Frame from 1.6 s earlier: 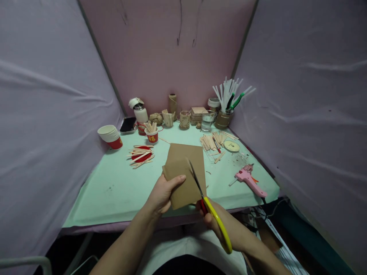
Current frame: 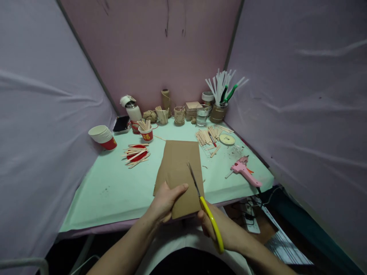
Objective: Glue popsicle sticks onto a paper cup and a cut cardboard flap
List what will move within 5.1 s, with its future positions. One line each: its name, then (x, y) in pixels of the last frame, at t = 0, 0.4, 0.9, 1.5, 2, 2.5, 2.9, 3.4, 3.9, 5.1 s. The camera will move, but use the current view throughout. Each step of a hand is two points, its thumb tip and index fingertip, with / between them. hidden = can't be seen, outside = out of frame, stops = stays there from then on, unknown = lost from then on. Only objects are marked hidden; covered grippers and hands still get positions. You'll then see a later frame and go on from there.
red and yellow handled scissors: hidden hidden (205, 198) (203, 192) (212, 185) (201, 198) (199, 199) (197, 199) (200, 202) (201, 202)
small cardboard flap: (183, 195) (185, 195) (185, 193) (184, 189) (177, 178) (180, 180) (179, 183) (177, 184) (178, 186) (181, 191)
left hand: (190, 183)/(185, 174) (193, 183)/(188, 175) (193, 182)/(189, 176) (189, 180)/(187, 173) (180, 173)/(178, 166) (184, 172)/(183, 167) (185, 173)/(178, 163) (183, 172)/(178, 166) (184, 173)/(178, 165) (187, 180)/(183, 172)

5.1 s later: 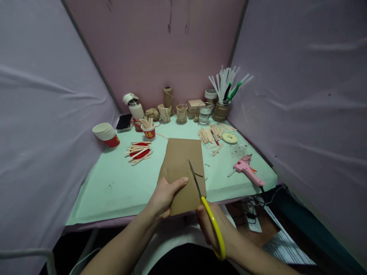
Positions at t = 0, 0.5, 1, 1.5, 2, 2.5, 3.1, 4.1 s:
red and yellow handled scissors: (203, 199) (202, 197) (202, 195) (223, 170) (219, 162) (227, 160) (197, 183) (193, 184)
small cardboard flap: (183, 189) (184, 191) (184, 189) (189, 197) (187, 195) (184, 157) (167, 154) (166, 156)
left hand: (190, 178)/(185, 170) (191, 180)/(188, 173) (191, 179)/(188, 173) (196, 195)/(196, 183) (193, 196)/(194, 180) (180, 176)/(185, 164) (179, 157)/(177, 158) (181, 159)/(178, 160)

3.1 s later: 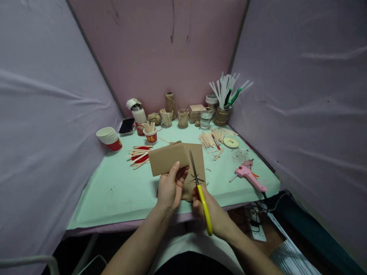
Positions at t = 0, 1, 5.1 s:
right hand: (189, 200)/(191, 194) (189, 199)/(185, 197) (197, 195)/(192, 217)

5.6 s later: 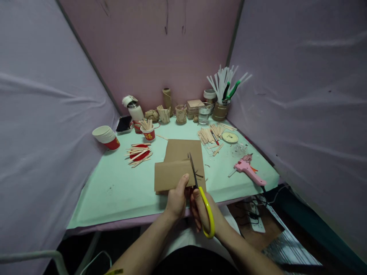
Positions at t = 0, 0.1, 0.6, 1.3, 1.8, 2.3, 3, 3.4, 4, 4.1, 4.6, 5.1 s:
red and yellow handled scissors: (198, 189) (198, 189) (199, 190) (201, 198) (200, 198) (200, 199) (201, 200) (202, 199) (200, 206) stops
small cardboard flap: (174, 176) (173, 174) (170, 165) (172, 164) (171, 165) (172, 165) (173, 165) (173, 164) (178, 174) stops
left hand: (187, 173)/(190, 173) (187, 172)/(188, 172) (182, 165)/(179, 161) (183, 171)/(183, 164) (182, 171)/(184, 164) (181, 171)/(184, 164) (184, 171)/(184, 164) (184, 171)/(185, 164) (188, 179)/(185, 168) stops
right hand: (193, 188)/(192, 211) (192, 187)/(191, 209) (199, 189)/(191, 204) (202, 205)/(196, 214) (201, 206)/(194, 213) (200, 208)/(195, 215) (199, 204)/(202, 224) (195, 201)/(197, 217) (199, 214)/(196, 227) (199, 214)/(197, 229) (197, 212)/(200, 237) (196, 207)/(195, 225)

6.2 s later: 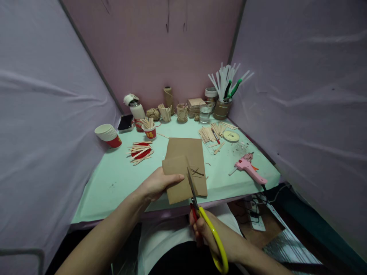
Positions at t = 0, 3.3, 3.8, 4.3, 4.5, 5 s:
red and yellow handled scissors: (198, 210) hidden (207, 203) (203, 194) (210, 187) (231, 155)
small cardboard flap: (179, 180) (185, 188) (187, 194) (184, 186) (181, 171) (171, 157)
left hand: (186, 178)/(185, 167) (189, 167)/(184, 170) (191, 171)/(186, 175) (185, 165)/(182, 169) (177, 157)/(176, 157) (164, 151)/(162, 149)

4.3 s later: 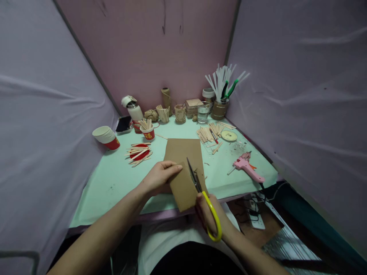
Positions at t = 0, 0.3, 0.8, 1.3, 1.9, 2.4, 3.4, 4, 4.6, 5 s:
red and yellow handled scissors: (202, 195) (208, 187) (228, 155) (189, 156) (192, 155) (195, 154) (192, 132) (190, 134) (176, 135) (178, 135)
small cardboard flap: (183, 187) (180, 172) (170, 158) (161, 160) (161, 162) (161, 161) (178, 147) (176, 152) stops
left hand: (184, 166)/(181, 170) (176, 158)/(175, 158) (163, 152)/(161, 151) (152, 156)/(150, 155) (151, 158)/(151, 158) (152, 157)/(152, 156) (167, 138)/(162, 138) (182, 158)/(181, 146) (184, 160)/(182, 145) (167, 156)/(167, 143)
right hand: (199, 191)/(198, 214) (202, 182)/(206, 209) (207, 163)/(215, 165) (188, 166)/(192, 162) unknown

